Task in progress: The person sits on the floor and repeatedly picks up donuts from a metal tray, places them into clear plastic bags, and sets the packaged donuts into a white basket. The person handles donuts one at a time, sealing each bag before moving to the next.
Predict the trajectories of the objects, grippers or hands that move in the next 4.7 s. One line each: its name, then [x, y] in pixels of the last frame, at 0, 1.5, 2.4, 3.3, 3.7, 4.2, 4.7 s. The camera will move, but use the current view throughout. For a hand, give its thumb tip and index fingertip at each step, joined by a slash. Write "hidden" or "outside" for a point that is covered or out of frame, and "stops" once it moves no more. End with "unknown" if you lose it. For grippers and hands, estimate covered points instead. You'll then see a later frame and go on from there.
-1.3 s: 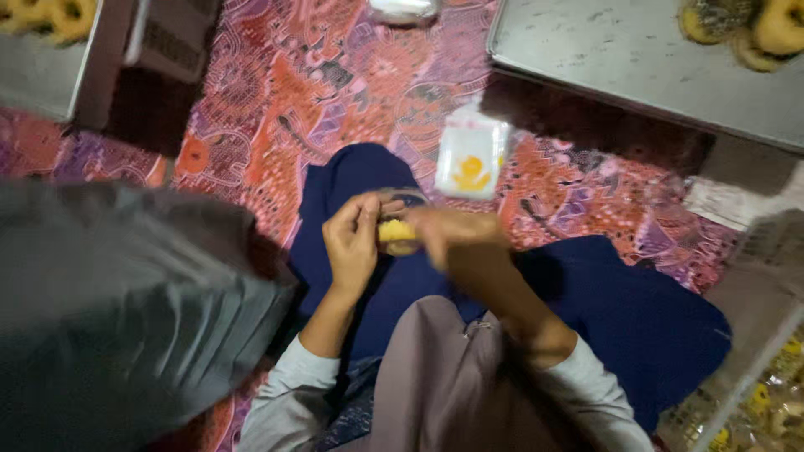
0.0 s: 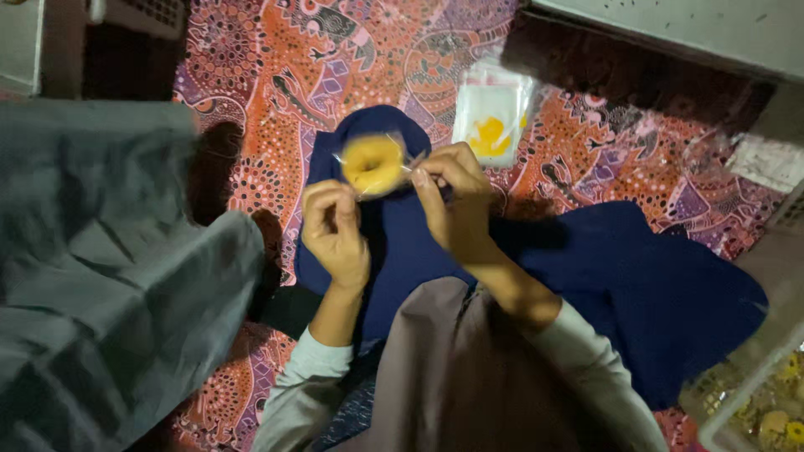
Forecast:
donut in clear bag: [373, 164] hidden hidden [567, 172] stops
chocolate sprinkle donut: outside outside [582, 26] [404, 207] [409, 182] [410, 172] [408, 186]
clear bag with yellow logo: hidden [657, 48] outside [400, 200] [411, 179] [412, 168] [417, 193]
left hand: [349, 192]/[356, 197] [626, 91]/[633, 34] outside [383, 167]/[390, 161] [377, 169]/[386, 159] [370, 146]/[391, 141] [399, 204]/[398, 207]
right hand: [421, 178]/[423, 180] [633, 89]/[668, 36] [639, 58]/outside [405, 195]/[410, 191] [427, 146]/[419, 120] [427, 153]/[413, 140] [445, 196]/[447, 189]

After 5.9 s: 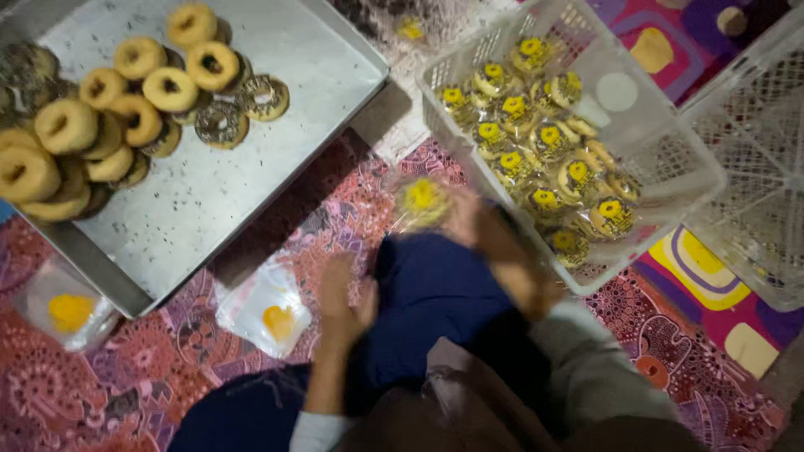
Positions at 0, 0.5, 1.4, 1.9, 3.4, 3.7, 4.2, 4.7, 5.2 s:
chocolate sprinkle donut: [220, 124] [220, 124] [220, 124] [227, 140] outside outside outside outside outside
clear bag with yellow logo: hidden [284, 319] [200, 258] [169, 233] outside outside outside outside outside
left hand: [365, 279]/[346, 255] [269, 311]/[269, 310] [220, 266]/[184, 259] [144, 238]/[161, 222] outside outside outside outside outside
right hand: [463, 169]/[452, 165] [528, 100]/[544, 80] [253, 269]/[225, 247] [244, 171]/[255, 123] outside outside [260, 440]/[245, 424] [222, 451]/[207, 451] [225, 441]/[229, 442]

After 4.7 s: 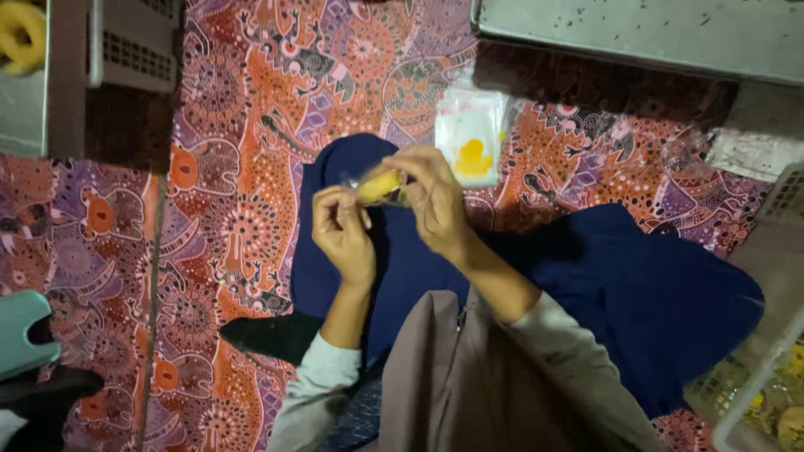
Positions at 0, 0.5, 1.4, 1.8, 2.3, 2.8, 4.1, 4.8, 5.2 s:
chocolate sprinkle donut: [379, 186] [378, 178] [596, 153] stops
chocolate sprinkle donut: outside outside outside outside outside outside outside outside [661, 144]
clear bag with yellow logo: [379, 186] [376, 174] [596, 153] stops
clear bag with yellow logo: hidden hidden [487, 133] [508, 108] [570, 99] [542, 129] [621, 73] outside [633, 96]
left hand: [343, 192]/[349, 195] [335, 193]/[343, 194] [474, 125]/[477, 114] [522, 110]/[506, 74] [581, 116]/[575, 126] [484, 68]/[481, 61] [640, 102]/[646, 90] outside [585, 55]/[614, 18]
right hand: [411, 178]/[398, 162] [410, 171]/[408, 174] [544, 113]/[561, 98] [544, 102]/[541, 94] [615, 105]/[620, 79] [610, 102]/[619, 90] [667, 106]/[671, 74] outside [650, 149]/[703, 103]

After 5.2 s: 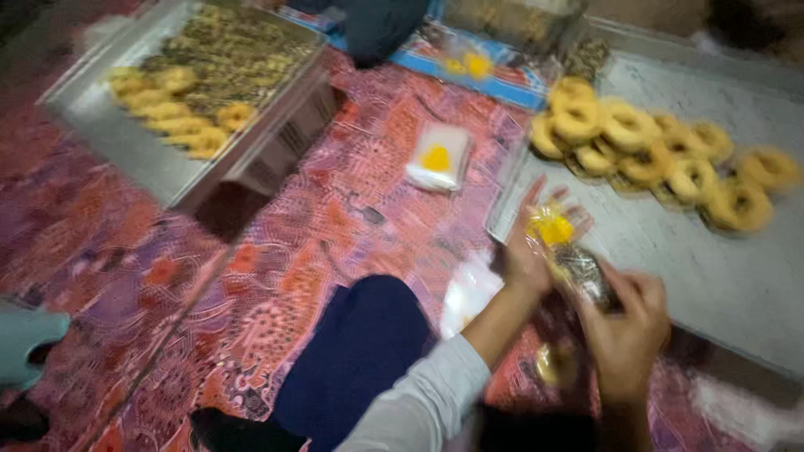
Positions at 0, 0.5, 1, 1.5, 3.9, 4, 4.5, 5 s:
chocolate sprinkle donut: [583, 276] [480, 330] [345, 341] [364, 321] hidden hidden hidden hidden
clear bag with yellow logo: [555, 239] [462, 318] [352, 329] [367, 312] hidden hidden hidden hidden
clear bag with yellow logo: hidden hidden hidden hidden [485, 261] [504, 270] [532, 255] [436, 150]
left hand: [522, 205]/[542, 182] [466, 348]/[473, 329] [351, 309]/[357, 303] [353, 324]/[344, 309] [482, 255]/[484, 250] [501, 275]/[517, 267] [524, 244]/[525, 230] [440, 132]/[428, 117]
right hand: [567, 281]/[598, 250] [483, 329]/[478, 304] [345, 329]/[333, 313] [390, 325]/[388, 295] unknown

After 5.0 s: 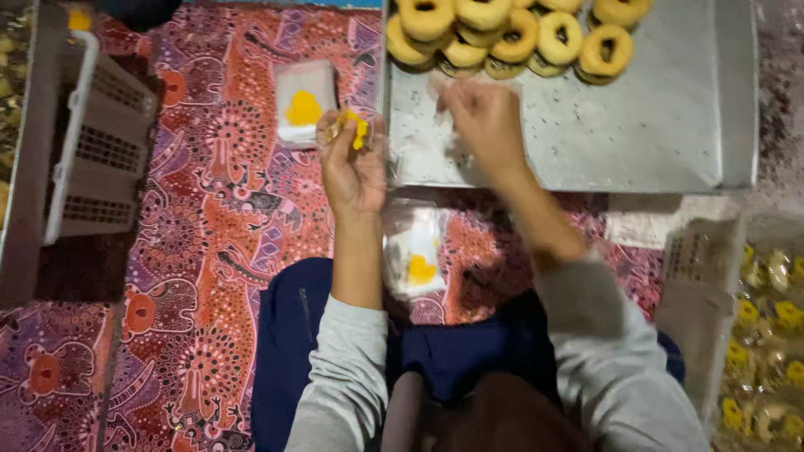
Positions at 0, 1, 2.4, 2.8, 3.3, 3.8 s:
chocolate sprinkle donut: [426, 13] [366, 178] [318, 335] [332, 338] [332, 343] [358, 290]
clear bag with yellow logo: [352, 138] [360, 173] [318, 323] [331, 326] [330, 332] [359, 293]
left hand: [350, 118]/[334, 105] [366, 230]/[366, 179] [278, 317]/[299, 299] [301, 317]/[313, 312] [299, 324]/[306, 327] [341, 303]/[342, 307]
right hand: [428, 106]/[440, 110] [381, 214]/[390, 166] [352, 314]/[338, 307] [345, 310]/[339, 310] [354, 314]/[349, 308] [389, 292]/[389, 280]

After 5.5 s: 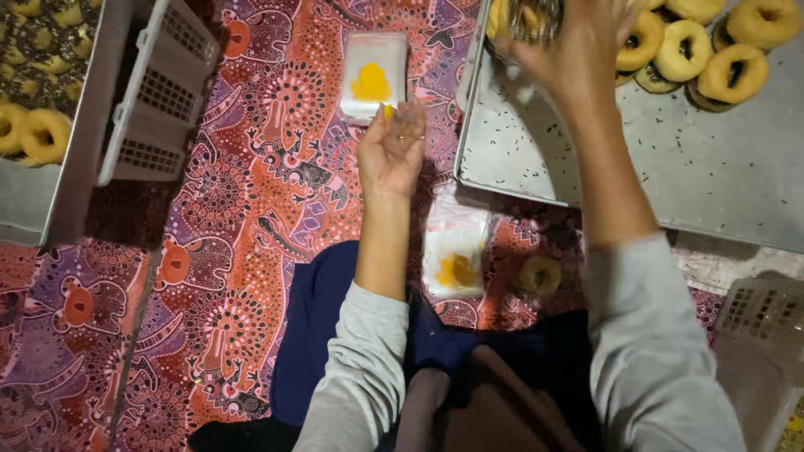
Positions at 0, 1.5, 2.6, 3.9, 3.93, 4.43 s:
chocolate sprinkle donut: [539, 275] [539, 275] [539, 275] [539, 275] [539, 275] [575, 288]
chocolate sprinkle donut: hidden [429, 226] [358, 368] [510, 287] [531, 281] [576, 279]
clear bag with yellow logo: [539, 275] [539, 275] [539, 275] [539, 275] [539, 275] [575, 288]
clear bag with yellow logo: [397, 128] [385, 223] [355, 361] [508, 286] [529, 281] [576, 279]
left hand: [378, 106]/[392, 102] [425, 262]/[360, 221] [347, 332]/[354, 324] [481, 299]/[473, 297] [495, 291]/[486, 285] [570, 286]/[561, 261]

